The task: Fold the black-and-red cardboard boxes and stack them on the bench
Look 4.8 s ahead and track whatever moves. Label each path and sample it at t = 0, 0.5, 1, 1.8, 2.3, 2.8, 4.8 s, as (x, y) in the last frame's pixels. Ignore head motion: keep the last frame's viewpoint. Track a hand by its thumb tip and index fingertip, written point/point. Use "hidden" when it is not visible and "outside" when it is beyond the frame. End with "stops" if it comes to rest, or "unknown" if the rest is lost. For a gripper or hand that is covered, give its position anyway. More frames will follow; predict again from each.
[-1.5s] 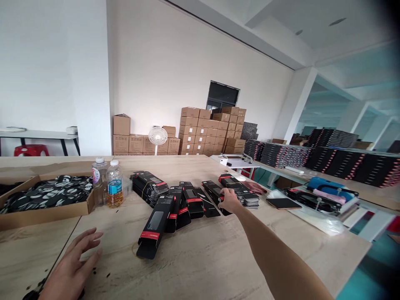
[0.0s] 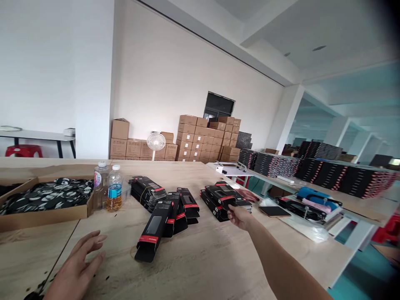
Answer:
small stack of flat black-and-red boxes: (188, 204) (188, 204) (188, 204) (188, 204) (188, 204) (185, 201) (218, 204)
bunch of flat black-and-red boxes: (161, 222) (161, 222) (161, 222) (161, 222) (161, 222) (161, 222) (174, 216)
right hand: (226, 203)/(226, 209) (226, 209)/(226, 213) (223, 205)/(228, 210) (216, 202)/(225, 198) (194, 205)/(196, 193) (183, 212)/(187, 201) (190, 216)/(184, 205)

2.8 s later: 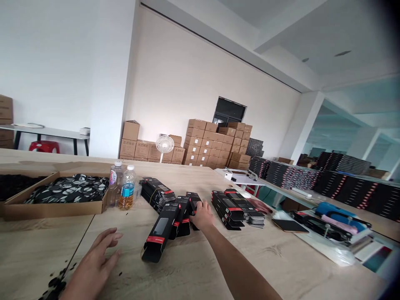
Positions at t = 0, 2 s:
small stack of flat black-and-red boxes: (194, 207) (230, 213)
bunch of flat black-and-red boxes: (168, 223) (185, 221)
right hand: (192, 217)/(196, 206) (200, 222)/(195, 210)

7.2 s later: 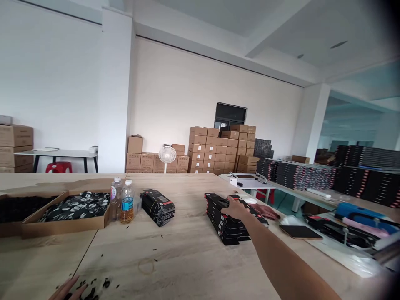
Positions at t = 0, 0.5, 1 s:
right hand: (224, 211)/(228, 198) (244, 210)/(249, 206) (231, 208)/(227, 202)

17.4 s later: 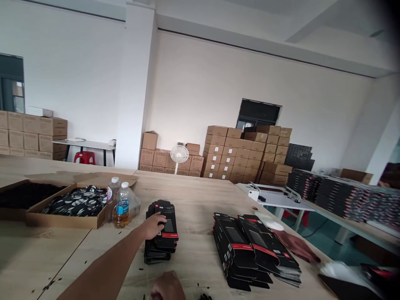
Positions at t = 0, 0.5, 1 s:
left hand: (167, 225)/(168, 222) (159, 212)/(157, 211) unknown
right hand: (150, 295)/(149, 299) (157, 284)/(152, 271) (169, 267)/(163, 264)

